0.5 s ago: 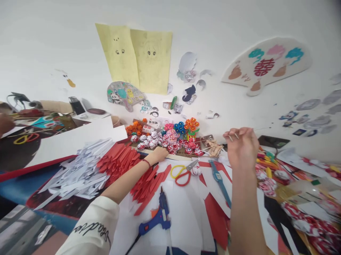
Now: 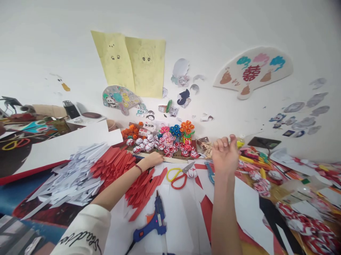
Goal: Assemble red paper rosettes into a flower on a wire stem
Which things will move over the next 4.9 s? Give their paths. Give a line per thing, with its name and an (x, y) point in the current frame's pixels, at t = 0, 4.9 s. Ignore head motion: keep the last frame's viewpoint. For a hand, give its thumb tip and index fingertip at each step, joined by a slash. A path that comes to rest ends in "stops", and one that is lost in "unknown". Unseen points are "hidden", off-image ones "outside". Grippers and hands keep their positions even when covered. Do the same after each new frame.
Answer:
bunch of thin metal wires: (226, 145) (245, 155)
left hand: (162, 164)/(163, 160) (167, 139)/(165, 140)
right hand: (236, 136)/(233, 137) (262, 144)/(250, 156)

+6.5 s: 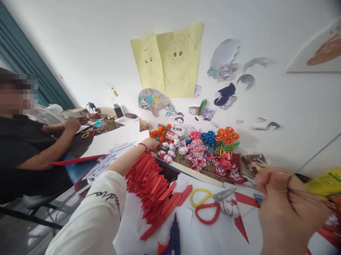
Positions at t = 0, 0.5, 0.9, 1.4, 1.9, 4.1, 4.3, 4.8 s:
bunch of thin metal wires: (292, 190) (287, 184) (283, 179) (277, 177) (272, 174) (265, 172) (270, 173) (256, 169)
left hand: (159, 149)/(159, 146) (159, 148)/(160, 144) (161, 149)/(162, 145) (160, 147)/(160, 144) (160, 143)/(159, 140) (157, 134)/(156, 131) (149, 125)/(148, 129) (173, 134)/(175, 135)
right hand: (277, 170)/(259, 182) (274, 167)/(257, 180) (268, 166)/(254, 178) (263, 164)/(251, 176) (259, 164)/(247, 173) (252, 163)/(242, 169) (258, 163)/(245, 171) (239, 159)/(232, 163)

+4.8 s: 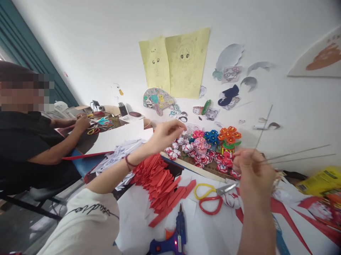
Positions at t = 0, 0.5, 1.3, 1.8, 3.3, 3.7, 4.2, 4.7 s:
bunch of thin metal wires: (258, 160) (295, 181) outside outside (294, 251) (250, 236) outside outside
left hand: (183, 129)/(185, 131) (226, 176)/(229, 174) outside/(278, 245) outside outside outside outside outside
right hand: (244, 151)/(237, 156) (293, 166)/(267, 182) outside outside outside (246, 236)/(232, 222) outside outside

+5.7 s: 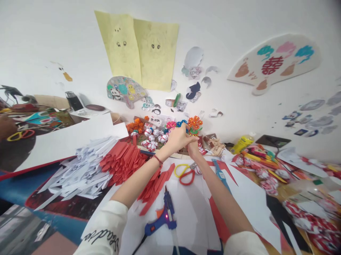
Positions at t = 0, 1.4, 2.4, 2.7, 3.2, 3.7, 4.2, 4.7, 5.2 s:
bunch of thin metal wires: (190, 140) (186, 144) (186, 145) (186, 144) (186, 133) (195, 159) (189, 162) (188, 160) (192, 167)
left hand: (199, 138)/(189, 129) (192, 135)/(186, 141) (191, 141)/(186, 145) (191, 137)/(186, 142) (190, 120)/(186, 131) (205, 161)/(194, 162) (193, 143)/(182, 148) (198, 156)/(188, 157) (201, 167)/(192, 173)
right hand: (185, 132)/(186, 140) (179, 152)/(181, 154) (179, 153)/(182, 157) (180, 152)/(183, 157) (187, 155)/(190, 159) (196, 171)/(198, 178) (199, 179)/(195, 186) (192, 180)/(197, 188) (198, 185)/(196, 194)

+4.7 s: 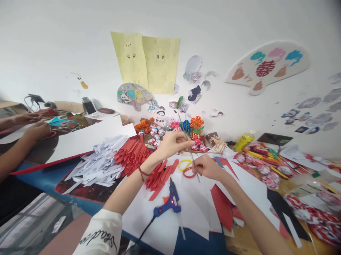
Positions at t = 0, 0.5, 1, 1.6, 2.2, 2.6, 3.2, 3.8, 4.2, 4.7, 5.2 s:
bunch of thin metal wires: (190, 150) (194, 156) (192, 150) (195, 160) (196, 160) (194, 160) (190, 158) (194, 158) (194, 159) (204, 164) (207, 163)
left hand: (197, 144)/(190, 146) (200, 152)/(193, 159) (193, 129)/(186, 137) (197, 146)/(192, 152) (197, 146)/(191, 150) (190, 137)/(185, 144) (189, 136)/(183, 144) (196, 150)/(191, 156) (189, 143)/(187, 149) (170, 165)/(171, 161) (161, 210)/(162, 203)
right hand: (194, 169)/(199, 176) (200, 174)/(197, 180) (202, 172)/(200, 179) (201, 175)/(200, 182) (201, 173)/(201, 180) (199, 179)/(205, 186) (194, 166)/(189, 173) (197, 164)/(203, 177) (202, 170)/(208, 184) (206, 168)/(200, 173) (208, 165)/(204, 170)

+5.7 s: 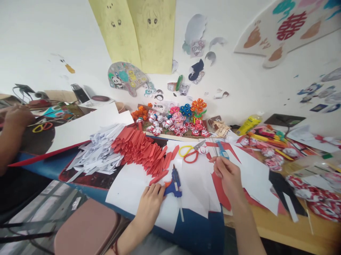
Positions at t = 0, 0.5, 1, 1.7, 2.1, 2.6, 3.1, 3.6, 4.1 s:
bunch of thin metal wires: (216, 154) (227, 159) (235, 165) (213, 117) (190, 116) (185, 121) stops
scissors with red and yellow handles: (192, 151) (192, 151) (196, 149) (179, 125) (171, 125) (172, 127) (174, 129) stops
left hand: (164, 194)/(165, 187) (182, 168)/(180, 165) (196, 153)/(192, 148) (183, 134)/(178, 125) (175, 129)/(170, 128) (179, 127)/(171, 134) stops
right hand: (217, 158)/(211, 161) (230, 163)/(222, 166) (238, 171)/(229, 174) (216, 121)/(210, 127) (190, 118)/(188, 124) (187, 123)/(186, 129) stops

